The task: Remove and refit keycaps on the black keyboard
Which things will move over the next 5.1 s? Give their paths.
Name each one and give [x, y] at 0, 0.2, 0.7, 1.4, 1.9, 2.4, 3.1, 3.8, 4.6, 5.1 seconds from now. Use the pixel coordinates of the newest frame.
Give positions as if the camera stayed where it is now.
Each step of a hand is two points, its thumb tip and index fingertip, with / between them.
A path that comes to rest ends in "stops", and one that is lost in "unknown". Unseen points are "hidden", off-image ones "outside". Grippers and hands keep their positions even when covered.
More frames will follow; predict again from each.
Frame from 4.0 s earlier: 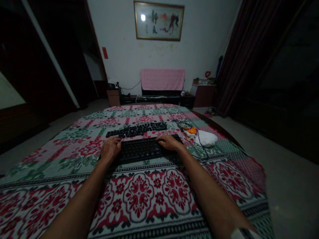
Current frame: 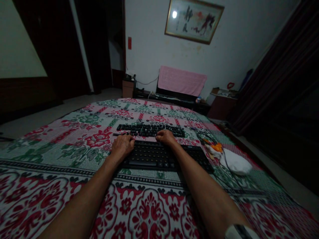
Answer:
black keycap: [156, 137] [156, 138] [170, 145] [166, 158] stops
left hand: [133, 140]/[133, 140] [134, 141]/[133, 140] [139, 141]/[138, 141] stops
right hand: [158, 138]/[157, 136] [158, 138]/[157, 138] [170, 148]/[168, 146] [170, 162]/[166, 159] [169, 163]/[167, 159] [168, 164]/[167, 159] [169, 163]/[167, 160] [168, 162]/[166, 160] [167, 161]/[167, 161] [167, 157]/[166, 159]

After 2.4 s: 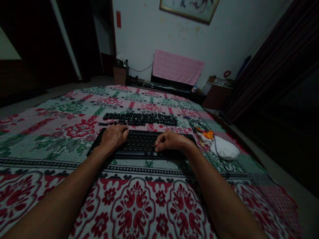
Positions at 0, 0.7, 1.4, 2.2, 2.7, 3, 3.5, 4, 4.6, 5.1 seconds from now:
black keycap: hidden hidden hidden hidden hidden [147, 125] [144, 125] [152, 132] [150, 147] [148, 147]
right hand: [157, 152]/[157, 148] [158, 152]/[156, 148] [157, 151]/[156, 148] [157, 150]/[156, 149] [156, 145]/[155, 147] [149, 127]/[146, 126] [145, 126]/[143, 123] [151, 135]/[150, 133] [153, 151]/[149, 147] [151, 150]/[149, 149]

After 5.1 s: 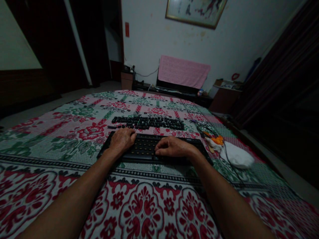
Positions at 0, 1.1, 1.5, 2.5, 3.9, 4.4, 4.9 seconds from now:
left hand: [136, 134]/[134, 133] [135, 134]/[134, 133] [151, 147]/[153, 144] [156, 154]/[158, 151] [156, 154]/[158, 152] [157, 153]/[157, 152] [156, 152]/[155, 154]

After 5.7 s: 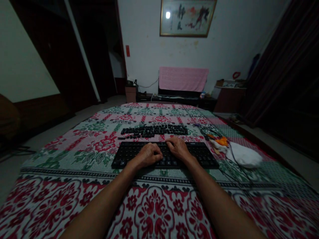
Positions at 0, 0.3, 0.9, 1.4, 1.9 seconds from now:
left hand: [161, 156]/[161, 158] [159, 152]/[161, 152] [153, 135]/[153, 133] stops

